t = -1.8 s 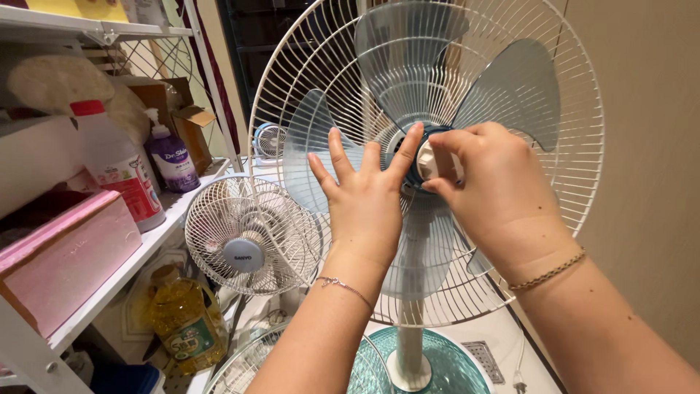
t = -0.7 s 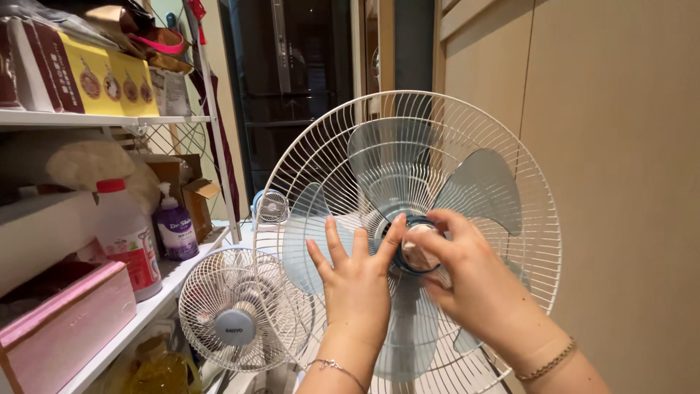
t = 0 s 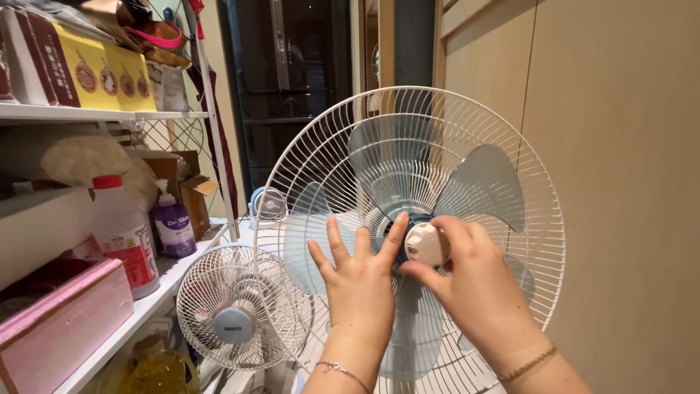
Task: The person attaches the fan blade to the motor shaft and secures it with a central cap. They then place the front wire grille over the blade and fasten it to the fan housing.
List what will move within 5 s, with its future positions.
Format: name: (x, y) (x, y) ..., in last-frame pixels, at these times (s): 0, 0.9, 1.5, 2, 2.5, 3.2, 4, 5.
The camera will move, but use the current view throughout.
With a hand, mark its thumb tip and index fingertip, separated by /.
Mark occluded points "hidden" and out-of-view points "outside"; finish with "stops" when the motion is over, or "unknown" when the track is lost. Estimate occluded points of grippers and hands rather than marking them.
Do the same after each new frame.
white ribbed fan cap: (427, 244) (424, 254) (425, 260) (428, 259) (428, 256) (425, 258) (431, 253) (432, 287)
left hand: (381, 273)/(405, 211) (384, 270)/(406, 220) (379, 269)/(407, 221) (379, 270)/(408, 222) (383, 270)/(408, 222) (383, 271)/(408, 221) (384, 271)/(408, 222) (400, 273)/(404, 219)
right hand: (412, 278)/(431, 223) (418, 279)/(420, 230) (427, 274)/(415, 248) (425, 275)/(423, 250) (423, 278)/(432, 234) (423, 283)/(432, 232) (422, 285)/(450, 261) (407, 290)/(421, 278)

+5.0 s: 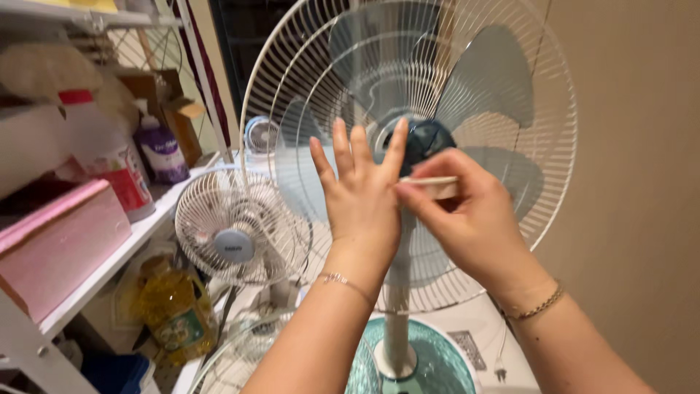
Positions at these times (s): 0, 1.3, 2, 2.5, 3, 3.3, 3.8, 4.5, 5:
white ribbed fan cap: (433, 187) (454, 161) (434, 145) (425, 146) (422, 143) (424, 147) stops
left hand: (398, 178)/(404, 115) (424, 159)/(427, 145) (391, 171)/(412, 148) (393, 178)/(384, 121) (418, 189)/(406, 112) (421, 187)/(410, 116) (419, 187)/(411, 116) stops
right hand: (406, 191)/(421, 179) (432, 189)/(460, 135) (433, 175)/(445, 118) (429, 178)/(430, 125) (427, 176)/(430, 121) (429, 178)/(437, 124) (433, 178)/(440, 127) (431, 181)/(442, 128) (429, 179)/(436, 116)

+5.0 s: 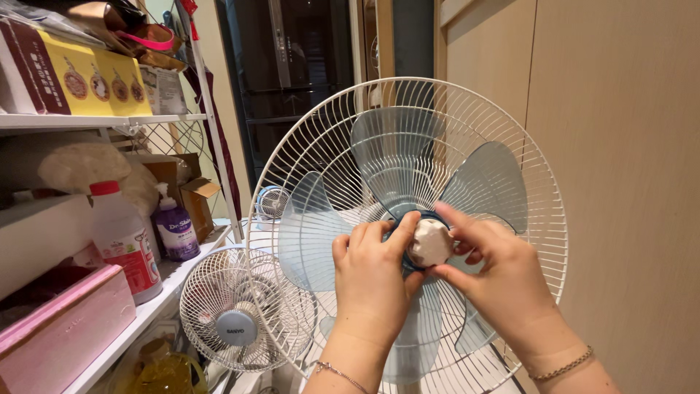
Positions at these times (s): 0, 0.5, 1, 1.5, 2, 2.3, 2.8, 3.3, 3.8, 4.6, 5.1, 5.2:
right hand: (436, 272)/(437, 215) (425, 270)/(435, 218) (435, 274)/(426, 218) (425, 262)/(441, 210) (430, 269)/(444, 210) (423, 269)/(443, 228) (427, 269)/(436, 212) (428, 269)/(429, 218) (423, 264)/(423, 228) (425, 259)/(418, 239) (434, 266)/(427, 233) (431, 266)/(431, 230)

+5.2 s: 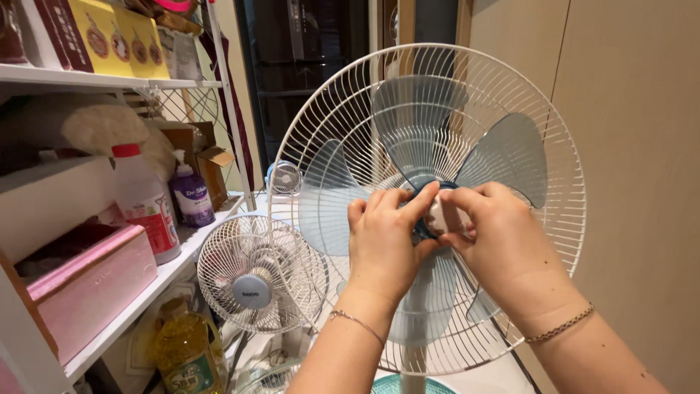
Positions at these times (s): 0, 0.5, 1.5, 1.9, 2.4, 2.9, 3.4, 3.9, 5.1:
right hand: (445, 235)/(446, 200) (429, 233)/(477, 217) (438, 233)/(466, 210) (437, 235)/(460, 201) (435, 229)/(464, 208) (447, 243)/(477, 210) (445, 239)/(450, 202) (439, 226)/(451, 198) (445, 241)/(456, 190)

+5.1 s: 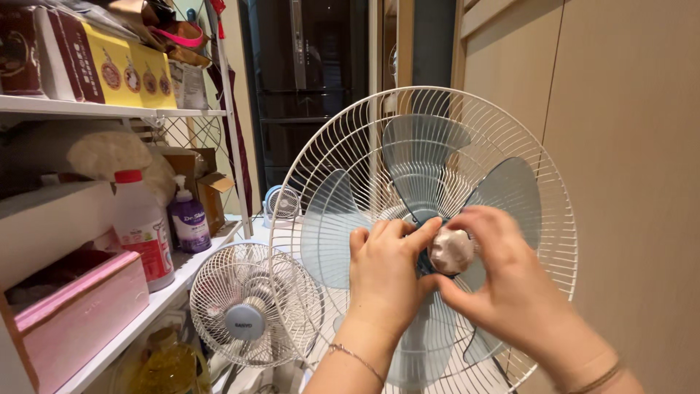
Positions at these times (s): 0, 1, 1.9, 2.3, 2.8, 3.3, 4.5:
left hand: (434, 276)/(439, 223) (443, 287)/(440, 225) stops
right hand: (443, 277)/(454, 227) (449, 275)/(443, 237) (456, 276)/(439, 241) (452, 284)/(442, 265) (456, 269)/(442, 248) (433, 263)/(468, 246) (443, 279)/(454, 222)

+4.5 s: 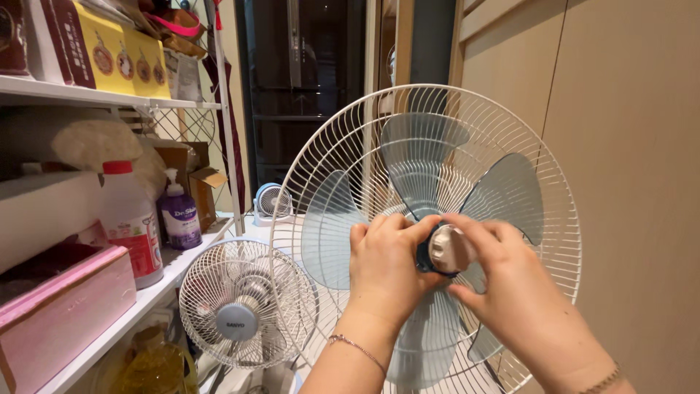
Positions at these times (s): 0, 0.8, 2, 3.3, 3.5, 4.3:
white ribbed fan cap: (451, 248) (451, 249) (452, 250) (451, 254) (450, 251) (498, 374)
right hand: (442, 278)/(454, 221) (446, 284)/(482, 250) (441, 264)/(465, 237) (440, 272)/(462, 235) (439, 261)/(463, 236) (534, 387)/(474, 341)

